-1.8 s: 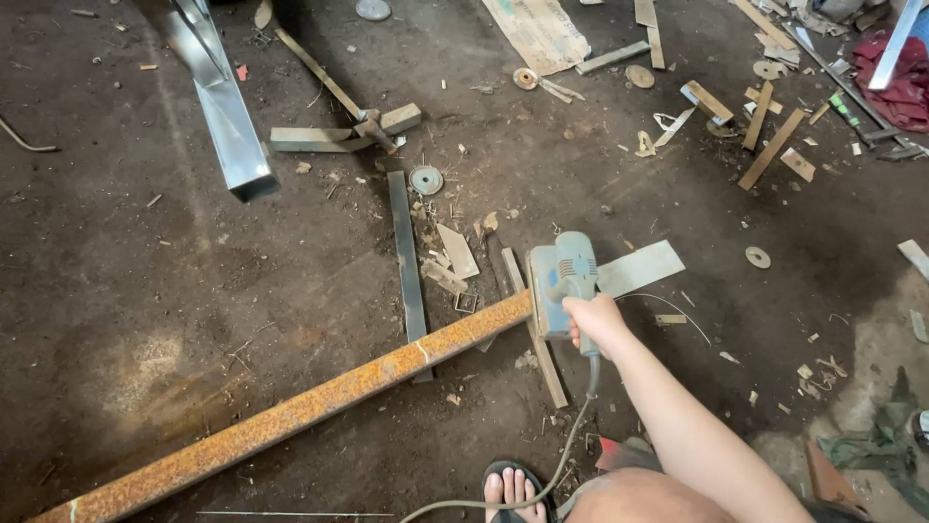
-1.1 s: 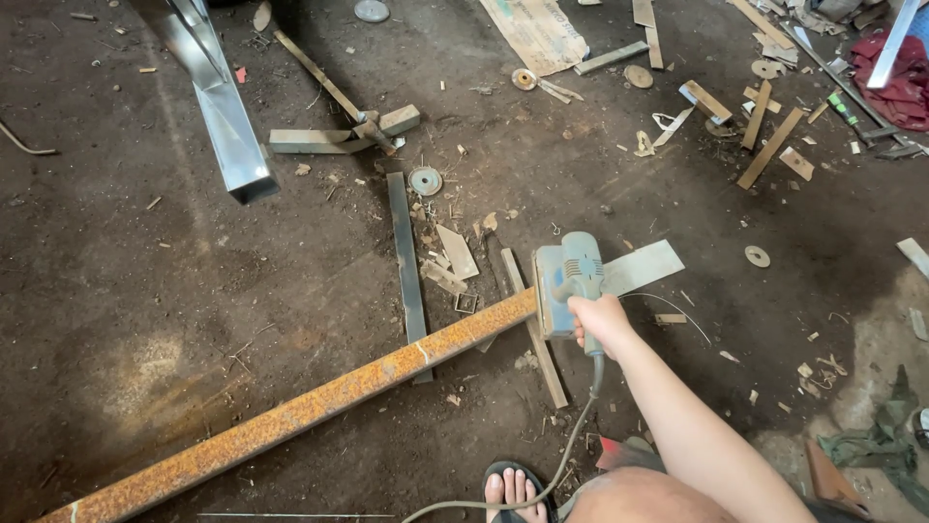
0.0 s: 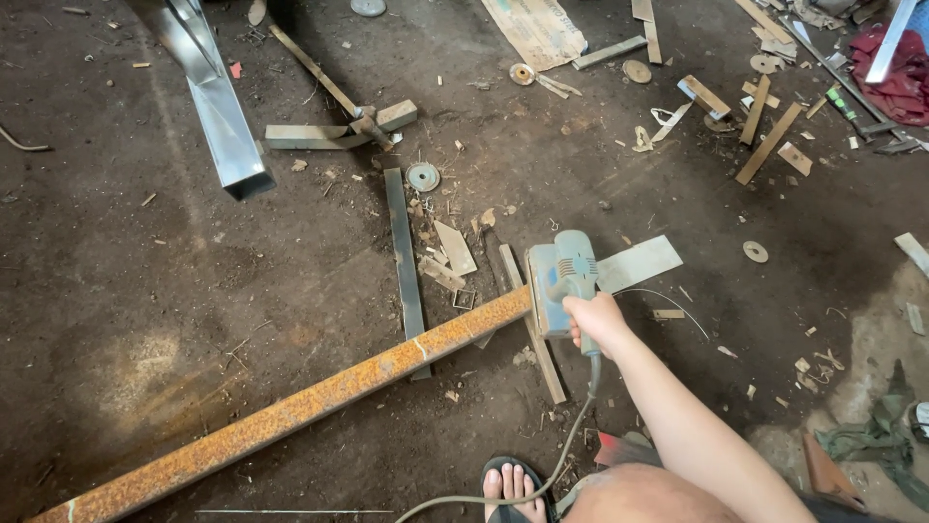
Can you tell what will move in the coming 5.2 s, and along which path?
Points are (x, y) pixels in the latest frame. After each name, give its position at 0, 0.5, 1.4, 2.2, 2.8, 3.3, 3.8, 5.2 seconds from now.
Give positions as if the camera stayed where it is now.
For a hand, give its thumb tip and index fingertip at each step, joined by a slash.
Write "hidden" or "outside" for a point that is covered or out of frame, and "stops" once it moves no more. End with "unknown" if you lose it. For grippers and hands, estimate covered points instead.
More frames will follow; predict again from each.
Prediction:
blue-gray corded electric sander: (563, 282) (567, 279) (553, 281) (553, 283) (555, 283) (563, 279) (568, 282) (584, 278)
left hand: (488, 493)/(490, 472) (488, 486)/(488, 462) (491, 480)/(490, 469) (493, 483)/(495, 470) (491, 487)/(493, 472) (491, 487)/(491, 472) (491, 474)/(495, 465) (497, 472)/(511, 464)
right hand: (569, 309)/(566, 306) (571, 304)/(568, 301) (561, 309)/(557, 308) (564, 313)/(561, 314) (565, 312)/(561, 313) (570, 305)/(569, 304) (575, 311)/(570, 305) (586, 301)/(585, 303)

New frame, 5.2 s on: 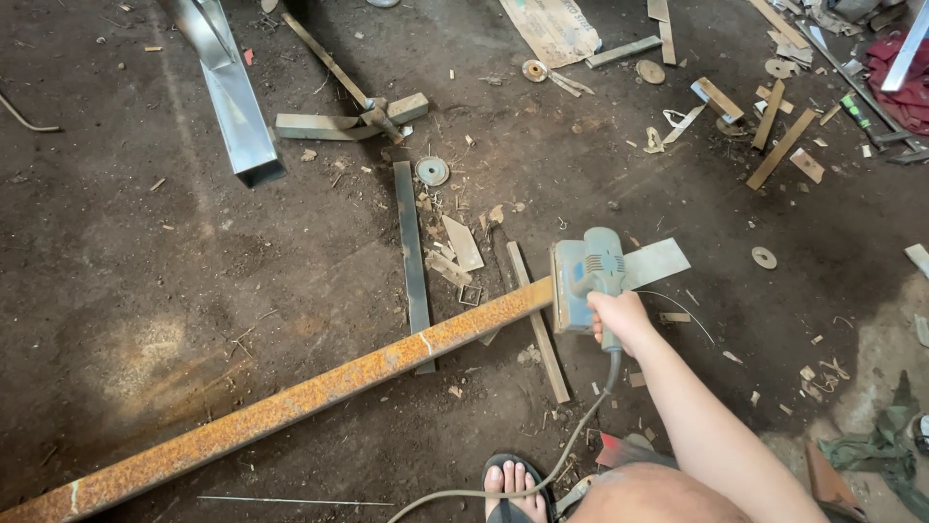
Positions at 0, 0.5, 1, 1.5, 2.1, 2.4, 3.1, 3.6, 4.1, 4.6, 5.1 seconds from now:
blue-gray corded electric sander: (589, 279) (566, 280) (562, 282) (554, 281) (556, 279) (553, 282) stops
right hand: (591, 302)/(589, 304) (573, 308)/(570, 307) (571, 313)/(566, 313) (563, 312)/(565, 314) (566, 308)/(565, 308) (563, 312)/(582, 298) (559, 310)/(558, 311) (562, 308)/(561, 310) (558, 314)/(557, 313) (555, 309)/(552, 309) (559, 312)/(560, 311)

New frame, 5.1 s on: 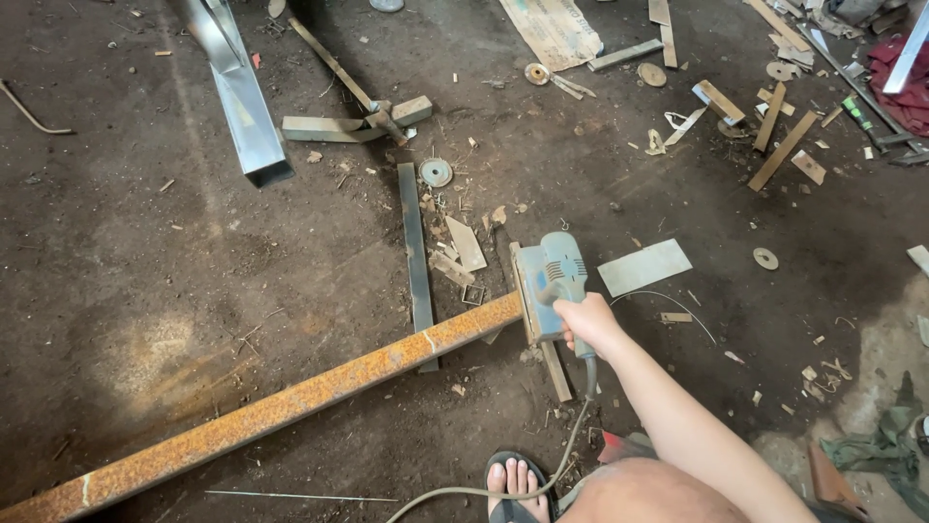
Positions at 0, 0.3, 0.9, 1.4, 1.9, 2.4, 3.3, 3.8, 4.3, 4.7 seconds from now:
blue-gray corded electric sander: (552, 283) (545, 283) (548, 283) (541, 289) (544, 286) (550, 286) (541, 287) (525, 290) (535, 287) (561, 287)
left hand: (497, 467)/(507, 461) (496, 467)/(508, 461) (495, 470)/(502, 461) (499, 492)/(492, 468) (497, 468)/(503, 460) (498, 464)/(507, 459) (495, 467)/(505, 461) (493, 466)/(503, 458) (490, 466)/(504, 460) (492, 473)/(494, 460)
right hand: (563, 314)/(563, 313) (555, 311)/(571, 298) (558, 312)/(558, 313) (553, 315)/(553, 315) (554, 314)/(560, 308) (560, 314)/(569, 307) (552, 316)/(550, 314) (539, 317)/(536, 317) (548, 315)/(551, 317) (574, 317)/(565, 314)

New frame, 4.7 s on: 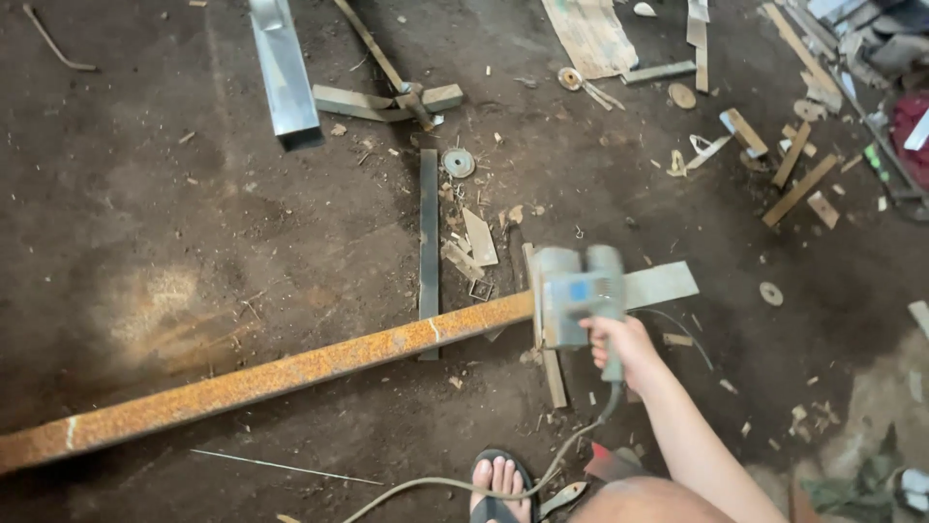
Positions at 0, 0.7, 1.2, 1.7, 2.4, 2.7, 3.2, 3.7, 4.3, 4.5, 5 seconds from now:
blue-gray corded electric sander: (581, 296) (618, 284) (563, 302) (562, 294) (562, 292) (550, 292) (557, 290) (547, 290) stops
left hand: (479, 473)/(482, 460) (480, 465)/(502, 448) (484, 467)/(504, 450) (488, 467)/(501, 461) (488, 466)/(501, 462) (499, 453)/(518, 442) (484, 472)/(486, 460) stops
right hand: (591, 329)/(581, 325) (643, 334)/(646, 346) (568, 330)/(571, 334) (563, 320)/(566, 325) (565, 317)/(566, 317) (556, 319)/(576, 307) (562, 316)/(566, 315) (560, 320)/(563, 320) (554, 317)/(558, 321) (557, 320)/(560, 325) (554, 315)/(563, 308)

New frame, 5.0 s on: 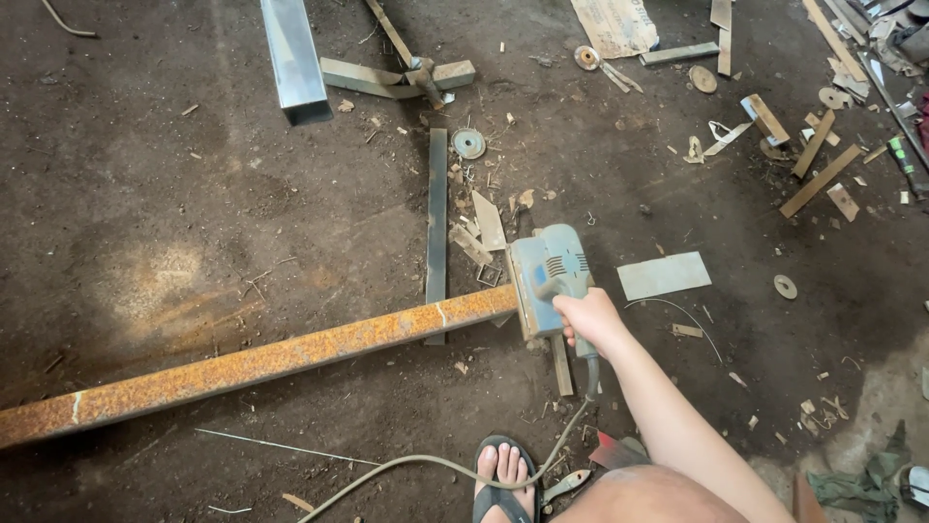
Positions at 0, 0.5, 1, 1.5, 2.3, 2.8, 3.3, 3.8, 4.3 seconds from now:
right hand: (561, 309)/(571, 302) (562, 309)/(577, 298) (553, 310)/(559, 315) stops

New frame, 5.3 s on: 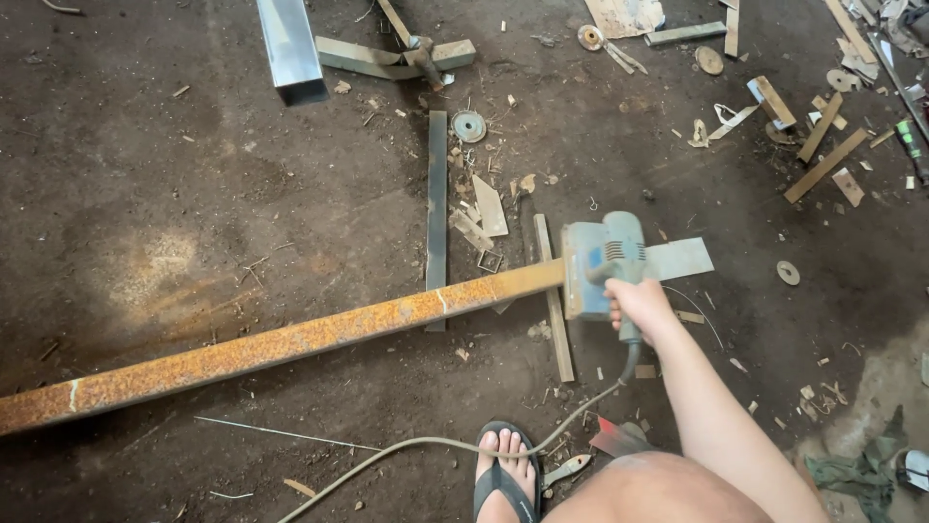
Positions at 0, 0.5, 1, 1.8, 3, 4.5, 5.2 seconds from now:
blue-gray corded electric sander: (605, 266) (566, 261) (533, 266) stops
right hand: (607, 289)/(604, 296) (572, 289)/(569, 291) (546, 292)/(570, 278) (547, 295)/(559, 290) (546, 292)/(574, 276) (545, 295)/(571, 278) (547, 294)/(553, 296)

